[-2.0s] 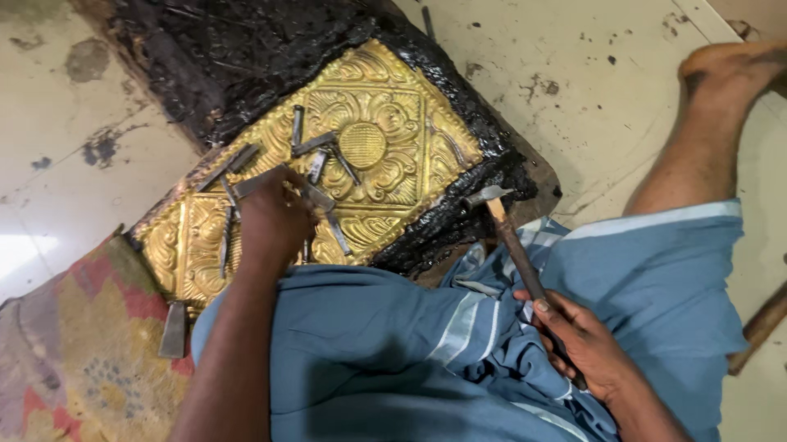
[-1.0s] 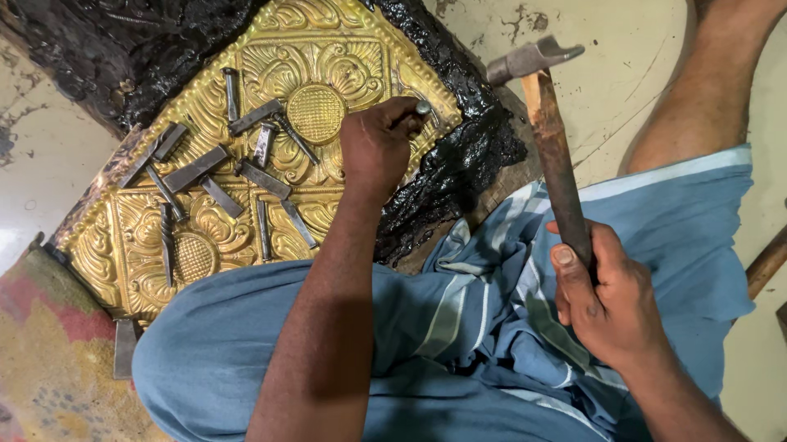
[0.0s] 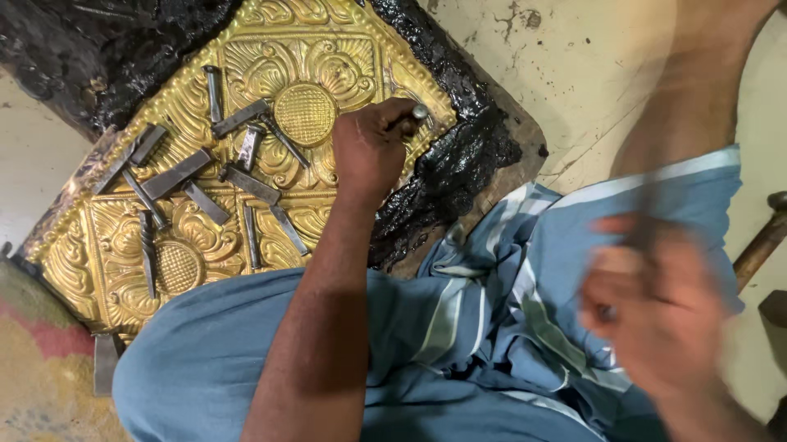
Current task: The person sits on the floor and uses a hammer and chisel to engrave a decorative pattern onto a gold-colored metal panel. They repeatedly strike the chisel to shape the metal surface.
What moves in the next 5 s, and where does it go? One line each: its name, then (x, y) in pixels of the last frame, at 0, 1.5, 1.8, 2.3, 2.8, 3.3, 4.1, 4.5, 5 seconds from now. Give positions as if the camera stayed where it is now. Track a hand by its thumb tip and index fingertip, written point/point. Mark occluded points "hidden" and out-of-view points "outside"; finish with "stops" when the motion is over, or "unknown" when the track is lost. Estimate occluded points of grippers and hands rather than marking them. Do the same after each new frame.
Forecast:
wooden-handled hammer: (652, 184) (649, 269) (730, 311) (502, 201) (608, 211) (536, 199) (714, 251) (506, 186) (520, 209)
slim steel chisel: (416, 117) (428, 127) (432, 134) (431, 135) (433, 135) (411, 109) (425, 126) (429, 127) (374, 99)
left hand: (402, 115)/(415, 100) (416, 128)/(432, 113) (405, 127)/(432, 112) (409, 124)/(436, 109) (404, 134)/(432, 120) (407, 109)/(414, 99) (412, 122)/(424, 113) (409, 123)/(435, 109) (374, 114)/(370, 112)
right hand: (609, 260)/(594, 243) (547, 266)/(541, 258) (609, 286)/(601, 281) (507, 267)/(529, 267) (548, 268)/(554, 268) (531, 273)/(533, 280) (576, 251)/(581, 254) (531, 247)/(553, 249) (519, 267)/(522, 285)

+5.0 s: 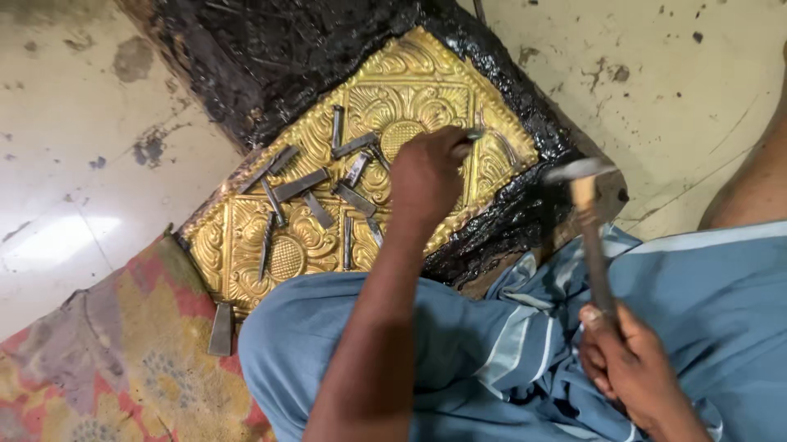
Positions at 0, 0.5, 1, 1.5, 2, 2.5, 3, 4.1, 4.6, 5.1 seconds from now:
wooden-handled hammer: (594, 255) (560, 256) (562, 259) (564, 260) (671, 256) (666, 202) (651, 196) (589, 212) (595, 212) (610, 217)
slim steel chisel: (470, 136) (414, 210) stops
thick steel punch: (357, 169) (357, 169) (371, 149) (379, 136) (485, 114) (513, 129) (518, 134) (521, 138) (525, 139) (528, 144)
left hand: (468, 148)/(465, 146) (285, 183)/(264, 170) (369, 160)/(372, 158) (389, 152)/(389, 127) (493, 124)/(495, 99) (503, 134)/(526, 113) (509, 130)/(527, 104) (515, 125)/(533, 104) (513, 130)/(540, 100) (526, 125)/(541, 104)
right hand: (585, 313)/(586, 332) (570, 315)/(570, 335) (575, 316)/(571, 333) (582, 321)/(564, 329) (636, 334)/(628, 309) (652, 285)/(646, 271) (639, 284)/(636, 269) (598, 283)/(611, 279) (607, 281)/(616, 282) (605, 278)/(622, 283)

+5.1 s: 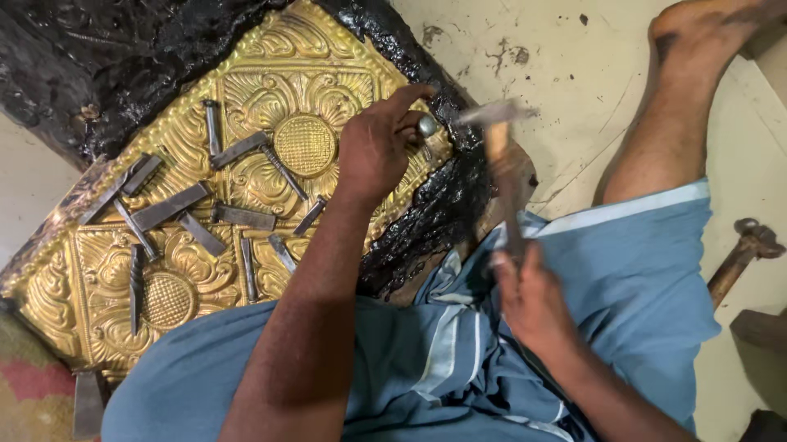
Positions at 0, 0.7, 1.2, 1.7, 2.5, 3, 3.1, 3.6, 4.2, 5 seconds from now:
wooden-handled hammer: (508, 194) (732, 328) (728, 232) (629, 187) (755, 372) (754, 351) (513, 211) (539, 202) (535, 191) (529, 178)
thick steel punch: (423, 128) (427, 131) (428, 137) (429, 142) (435, 145) (440, 143) (439, 145) (444, 139) (417, 123) (425, 136)
left hand: (417, 107)/(430, 84) (419, 129)/(433, 96) (419, 135)/(435, 101) (425, 123)/(437, 93) (430, 138)/(442, 105) (433, 143)/(446, 106) (433, 127)/(452, 101) (426, 129)/(445, 97) (373, 111)/(416, 81) (422, 131)/(431, 89)
right hand: (512, 254)/(526, 255) (544, 257)/(549, 259) (640, 281)/(627, 280) (622, 277)/(601, 280) (664, 320)/(678, 315) (606, 285)/(599, 287) (533, 271)/(551, 277) (527, 266)/(539, 275) (707, 275)/(678, 271) (527, 251)/(546, 260)

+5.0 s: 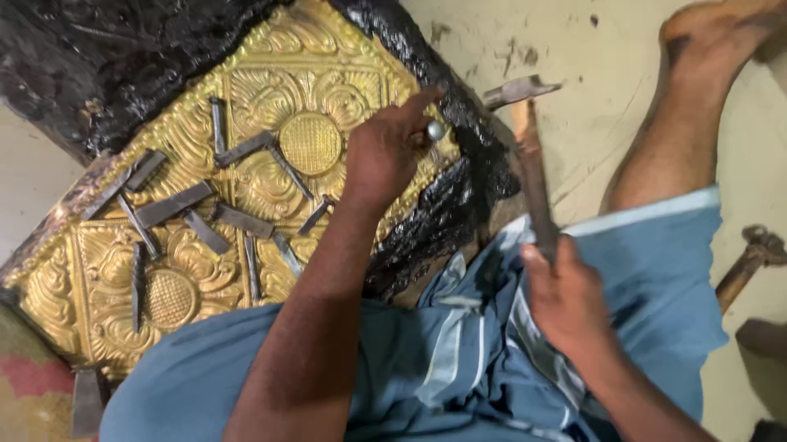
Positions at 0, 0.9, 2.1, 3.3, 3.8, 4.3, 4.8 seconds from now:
wooden-handled hammer: (535, 178) (506, 209) (504, 254) (513, 288) (510, 269) (532, 236) (492, 230)
slim steel chisel: (316, 216) (316, 216) hidden hidden (356, 180) (396, 180) (400, 188)
thick steel punch: (432, 133) (439, 139) (343, 62) (210, 284) stops
left hand: (428, 127)/(440, 84) (436, 125)/(462, 90) (335, 48)/(320, 34) (315, 223)/(316, 213) (380, 165)/(370, 138) (391, 176)/(405, 138) (401, 179)/(405, 121)
right hand: (530, 251)/(549, 260) (513, 270)/(535, 271) (536, 298)/(509, 315) (537, 321)/(510, 340) (539, 310)/(508, 328) (539, 310)/(531, 308) (507, 298)/(533, 304)

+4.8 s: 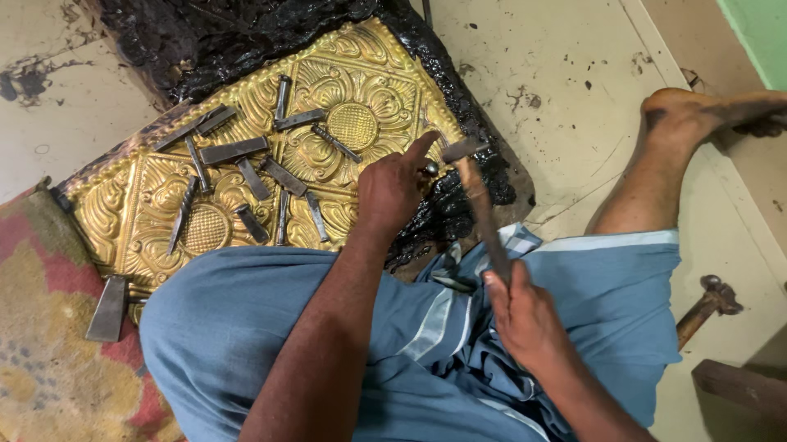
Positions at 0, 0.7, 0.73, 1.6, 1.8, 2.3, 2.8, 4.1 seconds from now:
wooden-handled hammer: (486, 221) (692, 222) (713, 254) (599, 235) (630, 302) (480, 280) (461, 289) (474, 291)
slim steel chisel: (427, 172) (429, 168) (430, 167) (426, 167) (431, 166) (345, 112) hidden (416, 86)
left hand: (421, 177)/(434, 132) (420, 172)/(436, 127) (421, 171)/(436, 127) (415, 167)/(437, 123) (416, 168)/(441, 125) (349, 121)/(335, 93) (454, 292)/(474, 277) (422, 96)/(423, 75)
right hand: (491, 274)/(509, 284) (646, 290)/(616, 277) (667, 296)/(628, 279) (562, 303)/(560, 301) (546, 282)/(543, 275) (497, 331)/(490, 352) (489, 328)/(473, 350) (494, 330)/(476, 349)

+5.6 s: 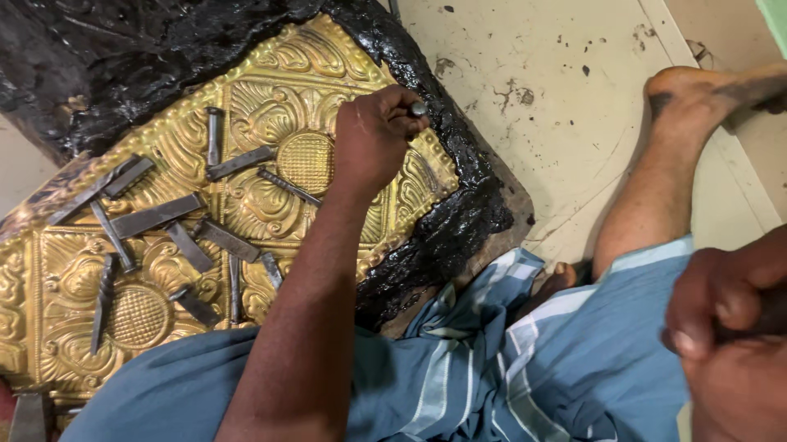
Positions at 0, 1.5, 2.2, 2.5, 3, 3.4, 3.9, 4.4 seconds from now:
wooden-handled hammer: (762, 313) (609, 152) (724, 336) (548, 183) (706, 245) (706, 242) (585, 186) (566, 154)
slim steel chisel: (414, 112) (412, 109) (418, 117) (423, 126) (426, 120) (427, 121) (385, 79) (402, 106)
left hand: (411, 113)/(422, 106) (398, 111)/(414, 107) (406, 115)/(422, 116) (409, 115)/(423, 112) (416, 120)/(426, 119) (417, 119)/(428, 121) (396, 88)/(390, 56) (369, 84)/(407, 64)
right hand: (584, 247)/(558, 235) (603, 252)/(597, 243) (647, 284)/(664, 305) (564, 274)/(566, 261) (618, 262)/(610, 270) (614, 260)/(604, 266) (572, 275)/(567, 259) (574, 247)/(604, 187)

